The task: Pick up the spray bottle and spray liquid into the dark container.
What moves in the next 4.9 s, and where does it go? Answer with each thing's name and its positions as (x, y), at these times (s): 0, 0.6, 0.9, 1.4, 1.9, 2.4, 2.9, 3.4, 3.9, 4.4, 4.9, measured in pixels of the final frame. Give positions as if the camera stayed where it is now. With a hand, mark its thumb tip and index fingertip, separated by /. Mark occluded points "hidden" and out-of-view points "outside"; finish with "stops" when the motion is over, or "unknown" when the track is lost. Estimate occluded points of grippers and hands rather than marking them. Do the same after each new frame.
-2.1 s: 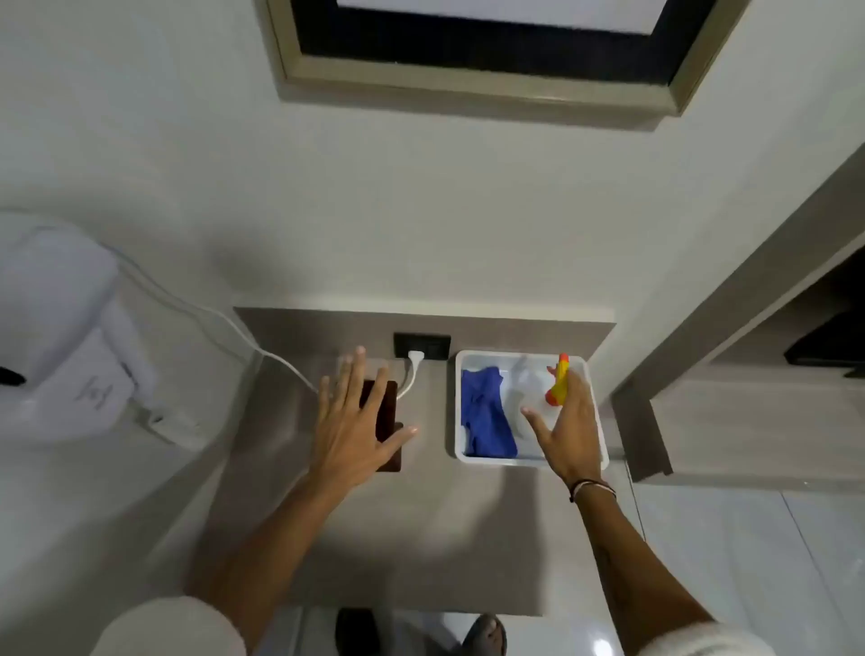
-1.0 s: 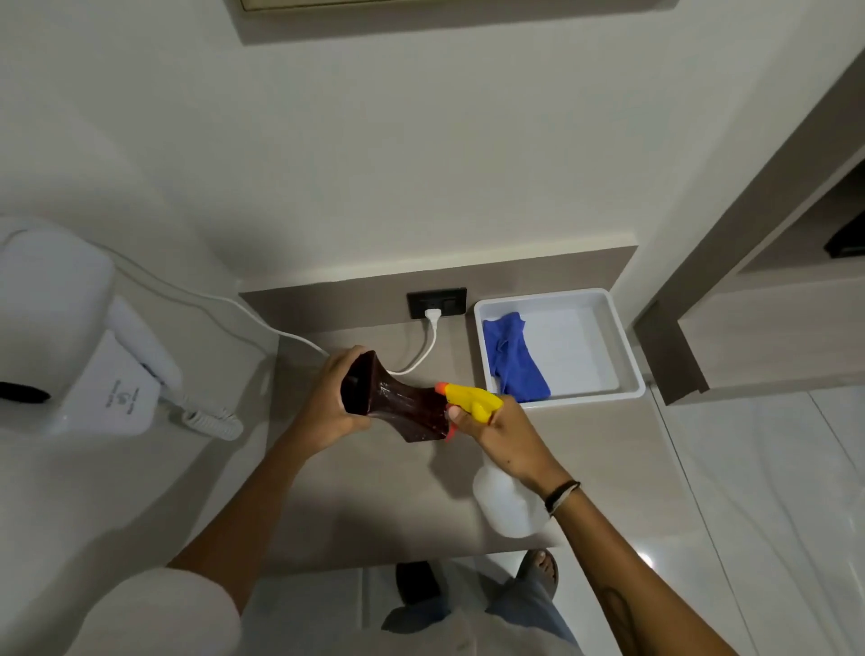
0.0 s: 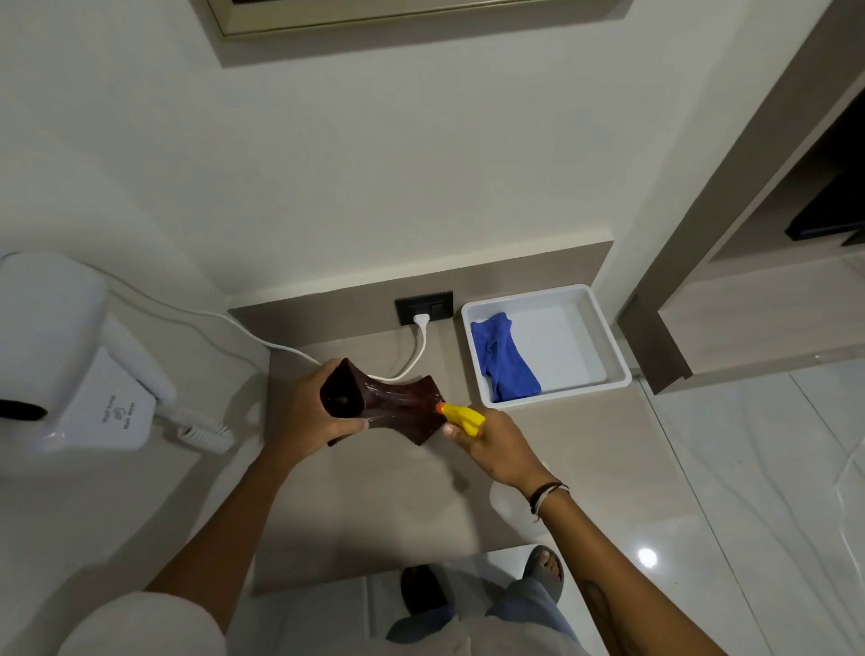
white spray bottle with yellow trigger head: (503, 471) (482, 469) (485, 463) (498, 473) (503, 467) (496, 464) (506, 461) (501, 472) (505, 466) (534, 396) (567, 328)
dark red flared vase: (383, 402) (382, 415) (382, 416) (385, 416) (385, 416) (386, 404) (390, 406) (390, 410) (388, 411) (399, 408) (407, 404)
left hand: (366, 430)/(350, 370) (366, 398)/(358, 377) (362, 456)/(354, 379) (371, 425)/(355, 395) (366, 393)/(341, 362) (372, 446)/(352, 369) (361, 449)/(363, 367) (376, 402)/(356, 395) (371, 393)/(355, 400) (401, 406)/(371, 384) (422, 434)/(398, 365)
right hand: (445, 423)/(443, 404) (415, 433)/(418, 425) (419, 427)/(418, 415) (436, 434)/(449, 436) (431, 433)/(446, 431) (424, 433)/(439, 430) (437, 429)/(450, 430) (428, 451)/(444, 450) (425, 442)/(440, 434) (518, 371)/(528, 364) (557, 305)/(561, 293)

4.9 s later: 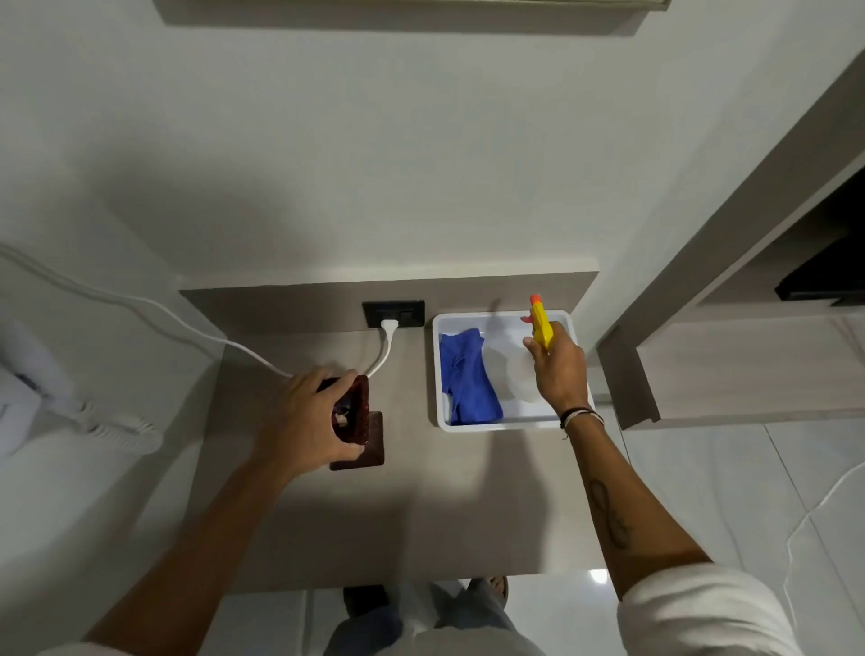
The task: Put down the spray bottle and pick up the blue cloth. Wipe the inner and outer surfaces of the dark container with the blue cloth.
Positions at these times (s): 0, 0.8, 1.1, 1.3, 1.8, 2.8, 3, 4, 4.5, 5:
dark red flared vase: (351, 422) (355, 414) (351, 416) (351, 417) (321, 421) (316, 430) (320, 431) (320, 426) (312, 435) (315, 444)
blue cloth: (468, 379) (468, 379) (468, 379) (462, 372) (408, 438) (378, 438) (309, 446) (398, 448) (373, 433) (385, 441)
left hand: (362, 456)/(350, 376) (366, 445)/(352, 377) (364, 449)/(350, 377) (365, 444)/(351, 377) (315, 449)/(308, 376) (297, 468)/(290, 393) (297, 470)/(289, 396) (286, 396)/(278, 371) (290, 475)/(285, 393) (285, 487)/(277, 411)
right hand: (527, 335)/(534, 321) (448, 384)/(455, 342) (443, 388)/(454, 343) (455, 373)/(456, 340) (414, 438)/(423, 397) (383, 467)/(384, 408) (318, 486)/(316, 413) (404, 446)/(403, 404) (371, 457)/(375, 404) (377, 487)/(387, 428)

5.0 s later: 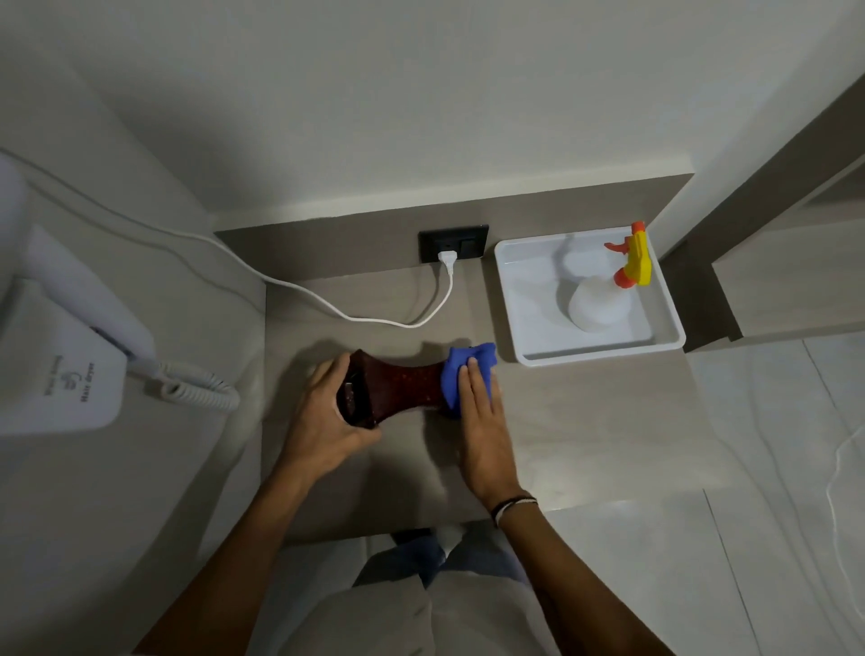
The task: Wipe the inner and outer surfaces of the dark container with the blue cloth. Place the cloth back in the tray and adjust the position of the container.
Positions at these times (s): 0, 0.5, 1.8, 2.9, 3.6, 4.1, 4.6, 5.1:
dark red flared vase: (400, 388) (399, 388) (414, 360) (406, 354) (408, 353) (414, 355) (403, 353) (423, 343)
blue cloth: (466, 380) (456, 383) (429, 359) (482, 380) (399, 360) (397, 359) (515, 366) (556, 339)
left hand: (380, 435)/(352, 357) (381, 436)/(350, 356) (398, 403)/(373, 329) (395, 358)/(333, 296) (389, 391)/(362, 326) (393, 392)/(366, 320) (398, 383)/(362, 302) (426, 385)/(399, 302)
right hand: (467, 428)/(474, 366) (458, 427)/(461, 364) (427, 399)/(430, 336) (495, 383)/(494, 332) (401, 404)/(400, 333) (398, 396)/(393, 331) (527, 385)/(515, 337) (568, 349)/(556, 305)

